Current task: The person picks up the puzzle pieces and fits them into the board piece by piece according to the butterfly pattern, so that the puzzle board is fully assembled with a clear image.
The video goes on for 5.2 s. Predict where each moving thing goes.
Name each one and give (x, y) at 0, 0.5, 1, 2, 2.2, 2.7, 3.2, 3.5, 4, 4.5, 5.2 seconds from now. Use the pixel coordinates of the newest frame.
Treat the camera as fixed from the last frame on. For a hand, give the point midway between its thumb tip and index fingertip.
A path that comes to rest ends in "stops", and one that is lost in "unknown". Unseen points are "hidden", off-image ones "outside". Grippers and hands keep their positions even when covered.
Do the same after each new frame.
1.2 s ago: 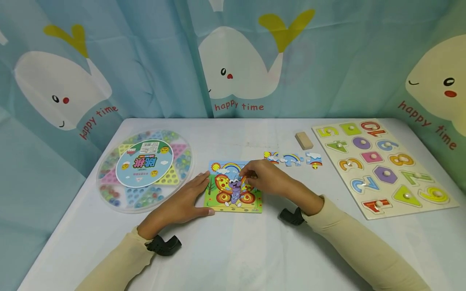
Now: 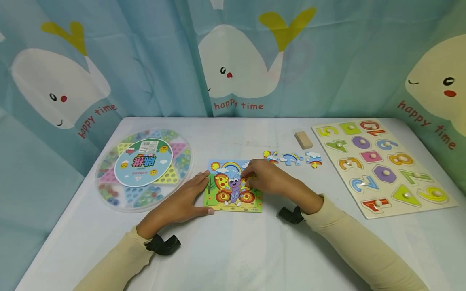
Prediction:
sun puzzle piece: (271, 156) hidden hidden (271, 157) (270, 157) (270, 158) (272, 159) (271, 159) (274, 153) (264, 154) (244, 156)
right hand: (253, 180) (262, 169) (273, 159) (277, 153) (277, 153) (277, 156) (277, 157) (279, 153) (284, 146) (274, 146) (254, 149)

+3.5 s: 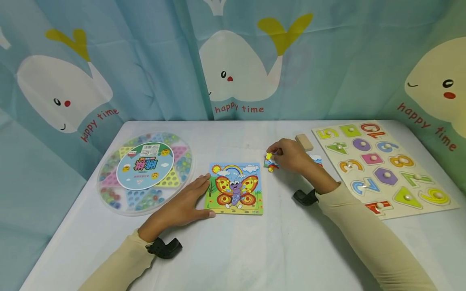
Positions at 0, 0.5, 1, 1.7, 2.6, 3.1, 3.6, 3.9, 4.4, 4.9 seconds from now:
sun puzzle piece: (272, 161) (275, 156) (264, 156) (245, 159) (222, 166) (217, 170) stops
right hand: (280, 155) (285, 148) (274, 148) (255, 152) (230, 160) (224, 165) (225, 168) (225, 170) (225, 169) (225, 173)

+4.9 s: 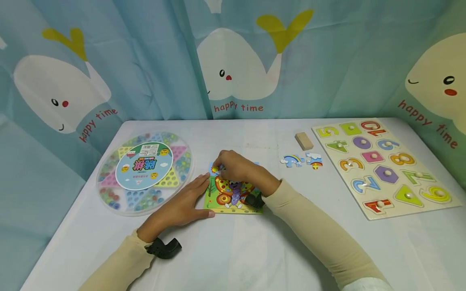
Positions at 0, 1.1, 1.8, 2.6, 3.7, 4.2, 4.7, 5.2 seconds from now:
right hand: (225, 172) (230, 166) (250, 160) (273, 157) (299, 156) (300, 157) stops

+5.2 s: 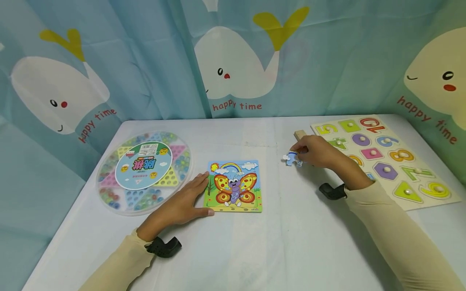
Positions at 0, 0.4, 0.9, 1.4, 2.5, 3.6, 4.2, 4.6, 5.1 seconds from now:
rainbow puzzle piece: (292, 158) (290, 157) (279, 156) (273, 156) (247, 160) (231, 167) stops
right hand: (302, 155) (301, 153) (292, 151) (286, 150) (260, 153) (240, 162) (238, 164) (240, 164) (240, 167)

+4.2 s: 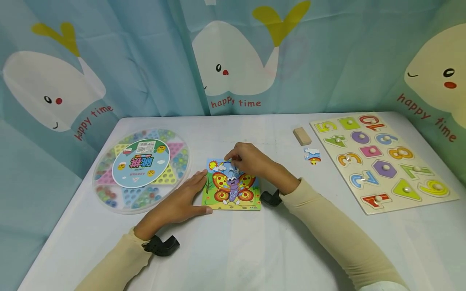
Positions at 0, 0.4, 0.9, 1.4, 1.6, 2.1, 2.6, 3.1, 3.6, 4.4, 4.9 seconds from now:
right hand: (237, 162) (238, 162) (239, 165) (239, 167) (239, 167) (238, 167) (238, 168) (248, 162) (262, 158) (283, 156) (303, 149)

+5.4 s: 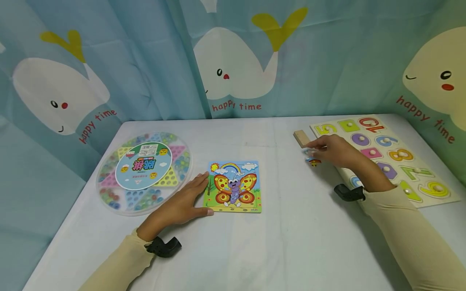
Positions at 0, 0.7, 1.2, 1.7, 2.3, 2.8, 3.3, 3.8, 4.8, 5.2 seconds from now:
cloud and wingtip puzzle piece: (312, 158) (310, 159) (311, 161) (309, 165) (309, 165) (310, 164) (305, 162) (296, 162) (270, 162) (259, 164)
right hand: (318, 151) (315, 155) (318, 158) (317, 161) (319, 159) (320, 157) (314, 154) (304, 153) (279, 153) (268, 155)

